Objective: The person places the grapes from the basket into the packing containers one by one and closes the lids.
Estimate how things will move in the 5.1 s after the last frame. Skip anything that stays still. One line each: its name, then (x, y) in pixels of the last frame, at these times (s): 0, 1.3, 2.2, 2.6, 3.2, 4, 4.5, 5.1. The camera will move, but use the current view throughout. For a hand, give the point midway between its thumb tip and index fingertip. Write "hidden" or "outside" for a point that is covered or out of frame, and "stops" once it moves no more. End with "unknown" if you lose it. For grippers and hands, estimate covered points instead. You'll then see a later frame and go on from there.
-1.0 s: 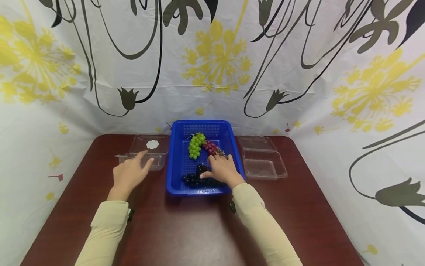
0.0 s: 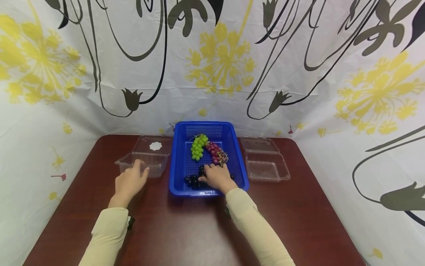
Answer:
bunch of black grapes: (197, 179) (198, 178) (195, 164) (190, 156) (173, 150) (152, 153) (147, 164) (145, 172)
left hand: (149, 166) (154, 182) stops
right hand: (206, 174) (208, 176) (207, 161) (203, 153) (187, 146) (166, 150) (159, 159) (156, 167)

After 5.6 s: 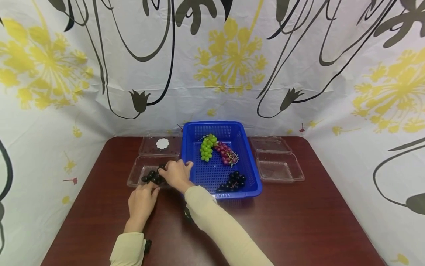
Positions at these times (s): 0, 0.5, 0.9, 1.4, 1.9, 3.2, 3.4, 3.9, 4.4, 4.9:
right hand: (166, 173) (167, 174) (168, 176) (169, 176) (170, 172) (203, 150) (207, 147) (220, 148) (230, 156) (229, 160)

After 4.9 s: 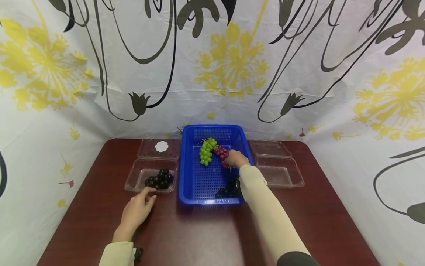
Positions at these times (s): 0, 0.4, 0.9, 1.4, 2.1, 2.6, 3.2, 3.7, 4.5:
bunch of red grapes: (224, 156) (223, 154) (222, 154) (222, 152) (219, 151) (215, 148) (212, 143) (194, 140) (164, 146)
right hand: (229, 164) (229, 165) (228, 167) (226, 164) (223, 158) (218, 152) (215, 146) (203, 143) (176, 150)

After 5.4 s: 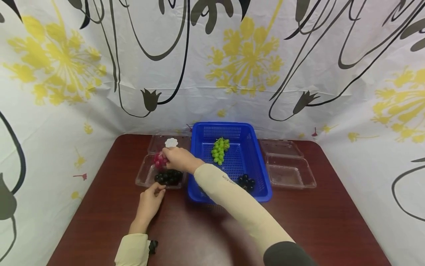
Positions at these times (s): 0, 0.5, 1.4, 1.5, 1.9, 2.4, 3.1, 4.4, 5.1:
left hand: (169, 189) (169, 189) (169, 190) (169, 190) (169, 189) (168, 189) (168, 189) (143, 151) (148, 151)
right hand: (170, 161) (169, 162) (176, 162) (176, 163) (175, 166) (177, 165) (176, 171) (180, 164) (179, 162)

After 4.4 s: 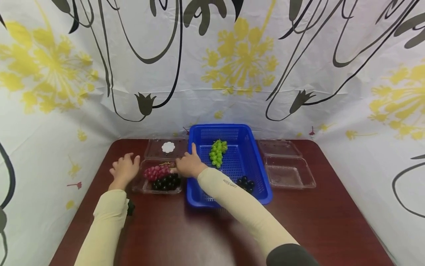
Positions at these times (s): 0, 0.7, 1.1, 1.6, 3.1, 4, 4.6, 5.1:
clear plastic clamshell container with sticker: (161, 168) (161, 169) (161, 168) (160, 167) (158, 170) (159, 176) stops
left hand: (139, 155) (145, 155) (149, 155) (145, 152) (136, 149) (135, 182) (137, 191) (137, 192)
right hand: (178, 167) (176, 165) (176, 165) (177, 166) (180, 153) (185, 183) (183, 192) (182, 195)

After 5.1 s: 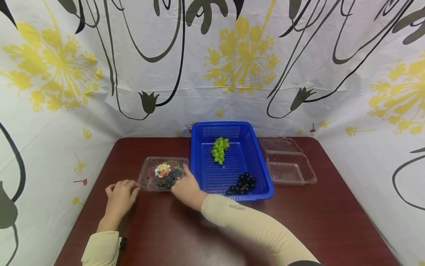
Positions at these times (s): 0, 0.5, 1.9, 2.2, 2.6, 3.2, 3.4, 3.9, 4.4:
left hand: (141, 189) (142, 188) (155, 184) (174, 186) (181, 190) (195, 199) stops
right hand: (185, 191) (183, 188) (188, 177) (212, 167) (238, 168) (248, 180) stops

